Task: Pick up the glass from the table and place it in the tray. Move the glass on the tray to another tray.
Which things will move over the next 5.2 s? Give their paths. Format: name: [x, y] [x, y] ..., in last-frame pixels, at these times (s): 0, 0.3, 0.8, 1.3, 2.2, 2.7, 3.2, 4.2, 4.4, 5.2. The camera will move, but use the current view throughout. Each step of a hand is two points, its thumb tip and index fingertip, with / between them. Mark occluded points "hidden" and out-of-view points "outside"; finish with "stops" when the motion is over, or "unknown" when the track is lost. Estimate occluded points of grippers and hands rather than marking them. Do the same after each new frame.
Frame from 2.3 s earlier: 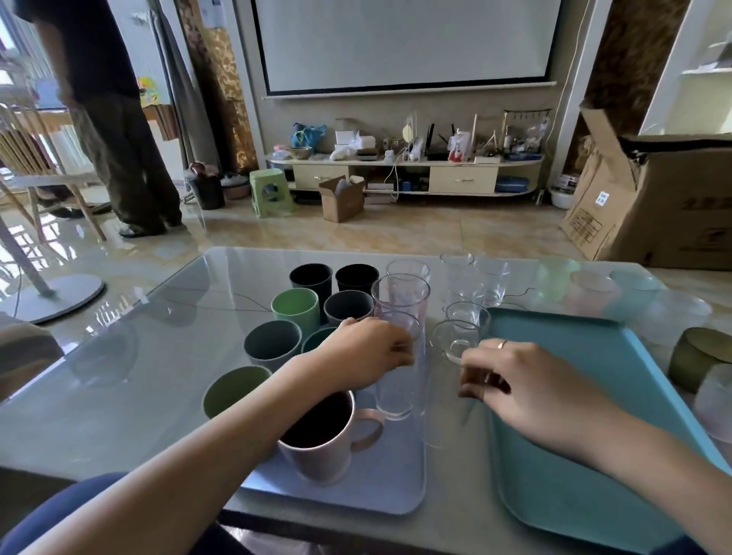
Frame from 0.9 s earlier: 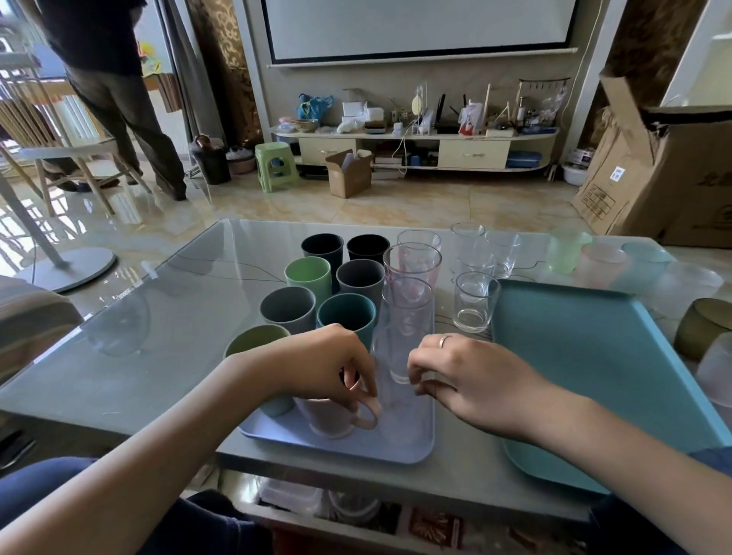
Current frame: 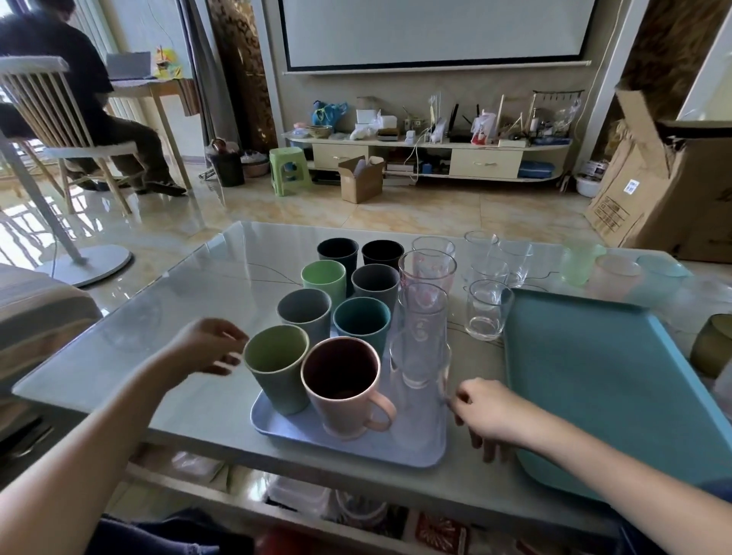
lavender tray: [361, 389] [358, 390] [353, 367] [354, 349] stops
teal tray: [606, 383] [606, 383] [606, 383] [606, 383] [604, 391] [604, 402] [606, 404] [612, 402] stops
short clear glass: [488, 312] [488, 312] [488, 312] [488, 312] [488, 312] [488, 312] [488, 312] [534, 289] stops
left hand: [241, 345]/[245, 345] [260, 380]/[264, 379] [256, 363]/[262, 356] [247, 342]/[250, 338] [534, 393]/[523, 367] [508, 388]/[503, 361] [507, 375]/[496, 359] [505, 364]/[489, 370] stops
right hand: [449, 394]/[463, 419] [443, 404]/[451, 434] [424, 383]/[427, 404] [429, 363]/[427, 379] [705, 435]/[711, 418] outside outside [511, 285]/[545, 261] [514, 288]/[546, 269] [484, 276]/[484, 279]

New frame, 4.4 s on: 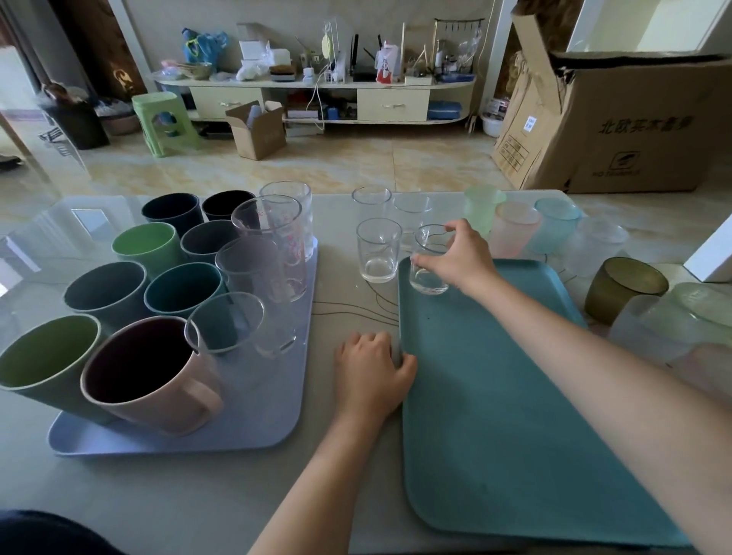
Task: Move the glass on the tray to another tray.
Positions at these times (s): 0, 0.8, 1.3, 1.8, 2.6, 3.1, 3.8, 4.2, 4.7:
short clear glass: [379, 251] [374, 251] [430, 307] [431, 321] stops
wide clear glass: [413, 215] [413, 215] [413, 215] [413, 215] [465, 198] [510, 368] [440, 381] stops
slim clear glass: [373, 209] [373, 209] [373, 209] [373, 209] [373, 209] [373, 209] [373, 209] [369, 221] [399, 176]
left hand: [405, 350]/[386, 361] [405, 349]/[387, 359] [405, 349]/[387, 359] [396, 341]/[386, 359] [388, 338]/[385, 355] [383, 343]/[382, 355] [383, 341]/[381, 354] [391, 340]/[386, 357] [393, 341]/[387, 357]
right hand: [410, 255]/[445, 227] [375, 244]/[376, 248] [434, 304]/[437, 296] [414, 213]/[421, 213] [481, 192]/[476, 198] [533, 370]/[525, 374] [416, 304]/[417, 285] [361, 217]/[364, 197] [406, 173]/[405, 177]

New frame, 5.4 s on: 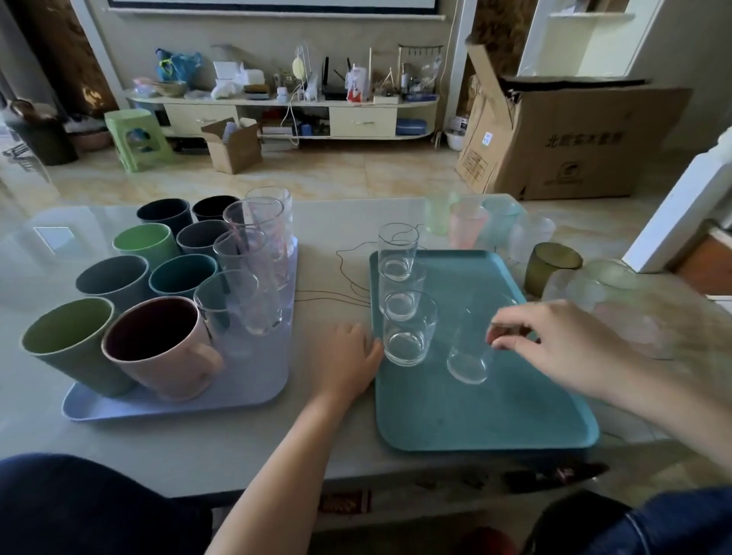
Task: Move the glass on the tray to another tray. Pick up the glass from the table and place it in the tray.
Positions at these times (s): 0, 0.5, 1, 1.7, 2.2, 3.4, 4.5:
teal tray: [463, 338] [463, 338] [458, 341] [419, 331] [422, 337] stops
slim clear glass: [478, 341] [418, 381] [368, 365] stops
frosted white cup: [568, 292] [568, 292] [568, 292] [568, 292] [568, 313] [444, 226] [412, 241]
left hand: [376, 337]/[361, 349] [373, 335]/[361, 349] [370, 335]/[362, 347] [331, 332]/[331, 340] [318, 258]/[321, 279] [449, 231]/[441, 227] [446, 209]/[431, 211]
right hand: [492, 342]/[491, 347] [429, 406]/[415, 390] [557, 402]/[582, 415] [527, 380]/[527, 380] [535, 291]/[553, 302] [511, 272]/[504, 269] [485, 295]/[485, 293]

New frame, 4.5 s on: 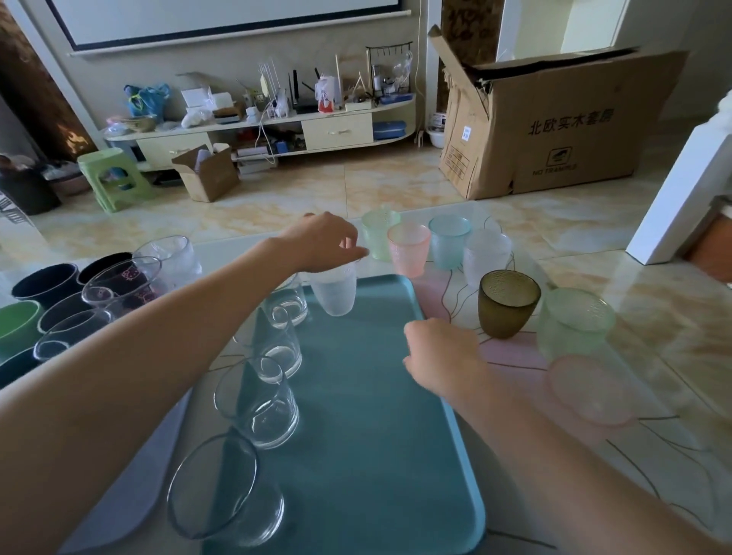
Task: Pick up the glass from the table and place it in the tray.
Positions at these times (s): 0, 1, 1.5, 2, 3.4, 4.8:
frosted pink cup: [408, 248] [360, 303] [342, 336] [339, 328] stops
frosted green cup: [381, 233] [381, 233] [381, 233] [385, 231] [349, 403] [349, 420]
left hand: [368, 245]/[354, 247] [356, 305]/[352, 301] [335, 322]/[343, 309] [393, 255]/[396, 251] [322, 438]/[333, 460] [485, 297]/[491, 306]
right hand: [418, 351]/[417, 349] [447, 368]/[440, 367] [447, 375]/[442, 372] [435, 364]/[430, 360] [463, 428]/[458, 413] [465, 436]/[456, 386]

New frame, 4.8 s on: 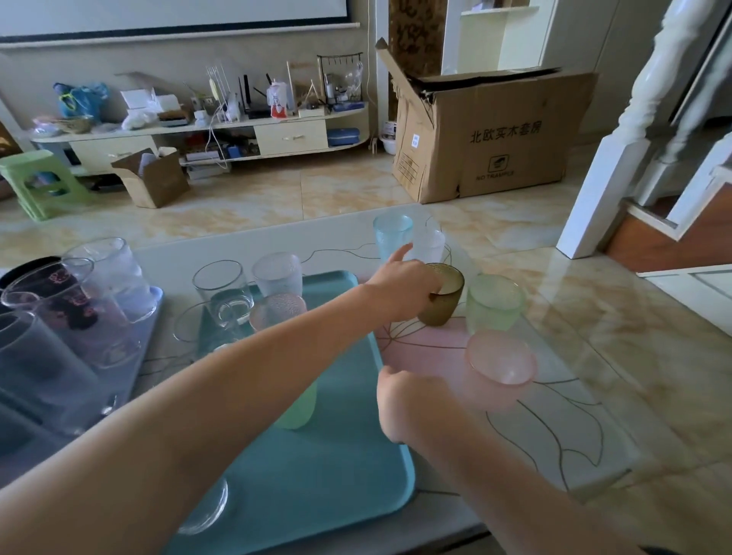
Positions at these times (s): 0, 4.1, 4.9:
dark olive cup: [440, 294] [277, 465] [277, 465]
frosted white cup: [427, 245] [396, 233] [341, 321]
left hand: [418, 285]/[425, 292] [383, 236]/[383, 238] [355, 312]/[352, 304]
right hand: [402, 411]/[396, 368] [393, 417]/[384, 386] [403, 398]/[392, 393]

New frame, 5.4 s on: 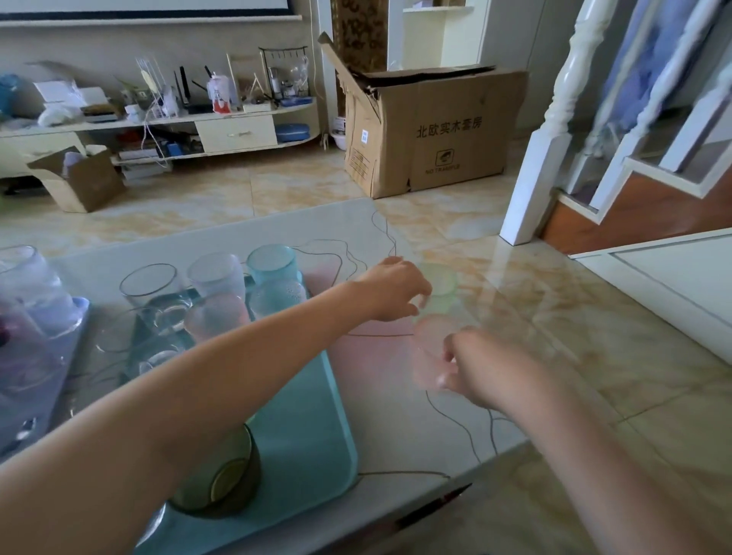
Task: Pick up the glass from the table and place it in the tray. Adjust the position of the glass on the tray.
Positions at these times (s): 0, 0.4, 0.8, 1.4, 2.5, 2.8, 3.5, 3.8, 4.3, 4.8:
teal tray: [234, 406] [234, 406] [234, 406] [234, 406] [234, 406] [234, 403] [244, 390] [243, 375] [248, 384] [248, 384]
frosted green cup: [435, 289] [380, 266] [301, 337] [296, 359] [300, 345] stops
frosted pink cup: [438, 349] [421, 343] [391, 339] [352, 356] [310, 421] stops
left hand: [418, 304]/[425, 298] [371, 276]/[369, 281] [290, 345]/[289, 352] [291, 384]/[291, 372] outside/[36, 332] [71, 433]/[80, 415] [132, 408]/[131, 418] [141, 388]/[139, 390] [102, 307]/[136, 308] [135, 258]/[171, 255]
right hand: [438, 370]/[445, 353] [433, 363]/[439, 369] [390, 366]/[395, 373] [358, 384]/[369, 391] [318, 360]/[315, 363] [344, 394]/[352, 400] [354, 393]/[353, 408] [352, 387]/[349, 402] [366, 265]/[351, 273] [328, 223]/[312, 227]

